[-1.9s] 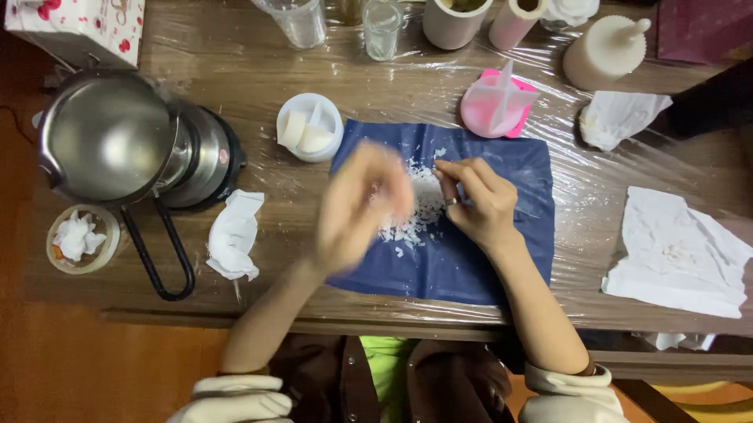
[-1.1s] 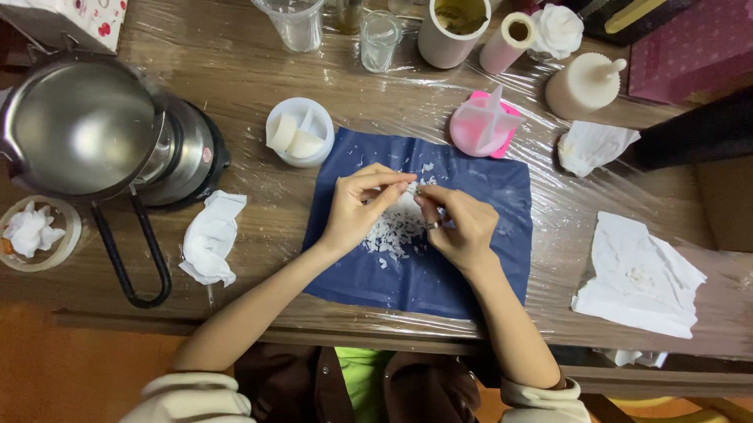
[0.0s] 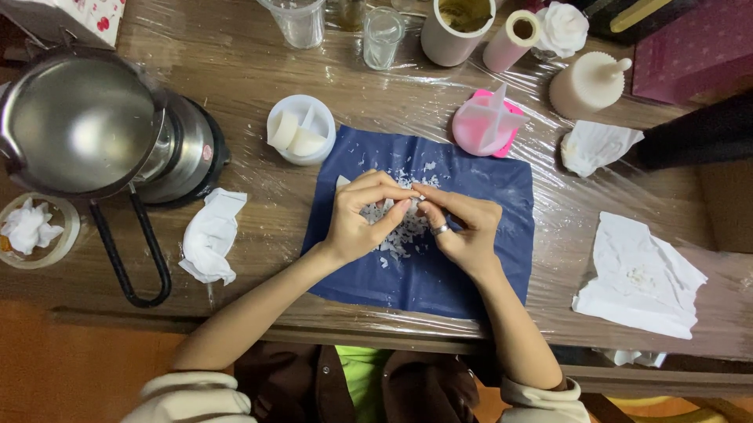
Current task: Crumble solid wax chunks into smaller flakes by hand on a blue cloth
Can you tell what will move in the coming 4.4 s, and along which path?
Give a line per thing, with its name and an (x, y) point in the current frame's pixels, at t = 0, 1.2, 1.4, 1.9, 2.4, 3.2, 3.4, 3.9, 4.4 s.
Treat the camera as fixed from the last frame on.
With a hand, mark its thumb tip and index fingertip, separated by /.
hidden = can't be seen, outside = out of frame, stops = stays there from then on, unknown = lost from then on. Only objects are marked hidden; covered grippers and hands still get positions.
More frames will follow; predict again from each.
small white wax sliver: (414, 200) (416, 187) (416, 188) (416, 198) (413, 193) (409, 179) stops
left hand: (410, 199)/(417, 196) (409, 188)/(417, 180) (409, 189)/(417, 184) (411, 196)/(420, 193) (410, 194)/(415, 190) (405, 181)/(412, 174) stops
right hand: (419, 199)/(415, 188) (425, 193)/(422, 180) (423, 193)/(419, 179) (415, 202)/(412, 187) (424, 197)/(416, 188) (433, 193)/(418, 188) (430, 190)/(418, 186) (429, 199)/(419, 194) (425, 193)/(419, 192)

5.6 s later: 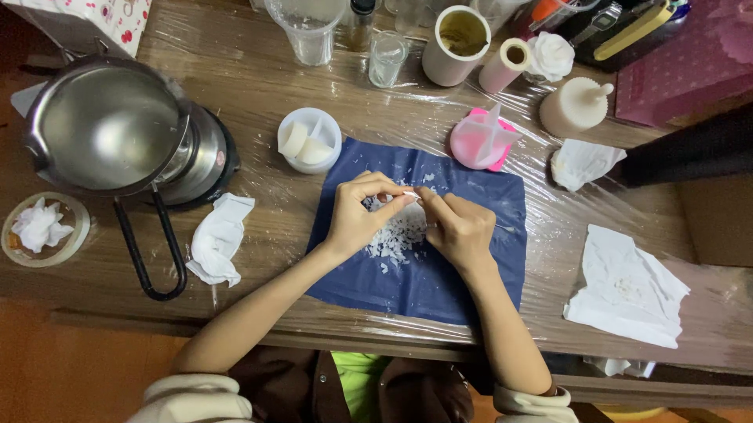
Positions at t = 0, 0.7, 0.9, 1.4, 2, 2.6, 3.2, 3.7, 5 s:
left hand: (412, 197)/(412, 191) (412, 196)/(415, 191) (411, 195)/(414, 189) (410, 191)/(416, 185) (409, 193)/(408, 188) (407, 193)/(412, 188) (410, 197)/(414, 191) (409, 199)/(412, 195) (397, 186)/(396, 190)

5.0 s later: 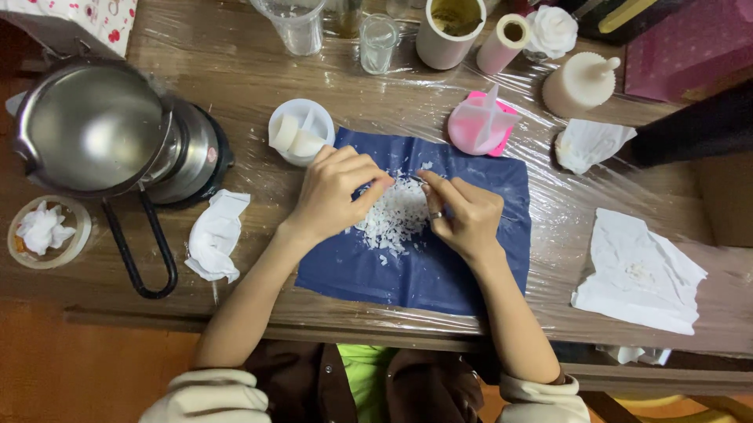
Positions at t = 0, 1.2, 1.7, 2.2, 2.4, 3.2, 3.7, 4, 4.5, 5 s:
white wax chunk: hidden (387, 172) (391, 168) (393, 174) (392, 176) (396, 178) (394, 185) (397, 192) stops
thin metal carving tool: (418, 180) (414, 183) (411, 183) (406, 190) (406, 192) (406, 197) (405, 203) stops
left hand: (391, 178)/(390, 182) (392, 177)/(403, 162) (394, 181)/(412, 152) (405, 194)/(410, 153) (407, 194)/(408, 152) (411, 203)/(411, 154) (408, 209)/(411, 160) (407, 211)/(413, 170) (407, 208)/(414, 176) (407, 208)/(415, 178)
right hand: (430, 184)/(422, 180) (424, 187)/(417, 188) (423, 189)/(418, 185) (419, 195)/(411, 191) (419, 195)/(409, 192) (413, 203)/(407, 202) (412, 205)/(407, 204) (412, 207)/(408, 205) (416, 205)/(410, 203) (420, 202)/(412, 203)

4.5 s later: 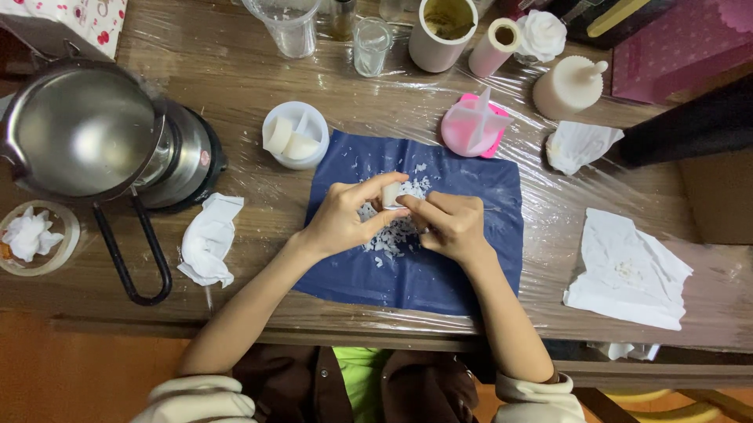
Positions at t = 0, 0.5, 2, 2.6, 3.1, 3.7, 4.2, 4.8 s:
white wax chunk: (392, 195) (393, 196) (389, 198) (387, 200) (384, 202) (380, 204) stops
left hand: (400, 211)/(407, 179) (400, 211)/(408, 181) (401, 200)/(408, 189) (401, 201)/(406, 193) (400, 200)/(403, 196) (398, 203)/(400, 203) (400, 206)/(398, 209) (398, 206)/(393, 216)
right hand: (410, 208)/(404, 206) (414, 205)/(405, 206) (421, 203)/(407, 204) (423, 199)/(410, 203) (428, 204)/(408, 200) stops

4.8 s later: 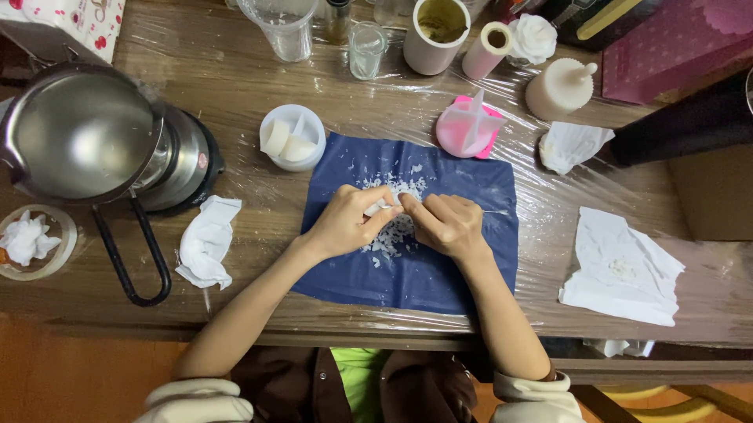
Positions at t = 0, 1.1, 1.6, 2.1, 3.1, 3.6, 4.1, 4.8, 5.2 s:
white wax chunk: (375, 207) (379, 201) (376, 197) (382, 192) (364, 169) (360, 161) (372, 170) (379, 180) (381, 182)
thin metal carving tool: (397, 207) (415, 188) (416, 186) (411, 187) (427, 162) (409, 182) (412, 186) (401, 197) (397, 197)
left hand: (395, 206)/(390, 215) (386, 201)/(392, 207) (393, 196)/(400, 200) (383, 189)/(398, 193) (361, 159)/(380, 158) (355, 163)/(373, 148) (372, 177)/(389, 149) (401, 200)/(396, 160) (402, 199)/(395, 164)
right hand: (426, 205)/(401, 199) (426, 195)/(421, 192) (424, 192)/(420, 190) (422, 192)/(417, 190) (441, 180)/(432, 161) (414, 193)/(409, 180) (421, 187)/(415, 186) (410, 200)/(406, 203) (407, 201)/(400, 204)

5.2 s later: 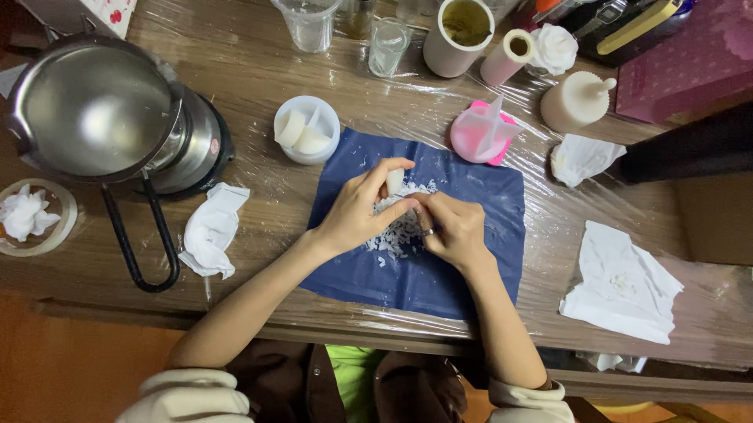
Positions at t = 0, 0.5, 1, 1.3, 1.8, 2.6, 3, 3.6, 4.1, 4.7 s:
white wax chunk: (394, 181) (396, 187) (397, 192) (394, 195) (392, 199) (386, 180) (388, 181) (399, 189) (392, 181) (393, 185)
left hand: (414, 200)/(410, 164) (413, 202)/(411, 173) (413, 203)/(412, 182) (413, 204)/(410, 185) (411, 201)/(411, 193) (406, 188)/(403, 171) (396, 188)/(405, 172) (411, 202)/(419, 174) (416, 215)/(404, 168) (410, 202)/(404, 173)

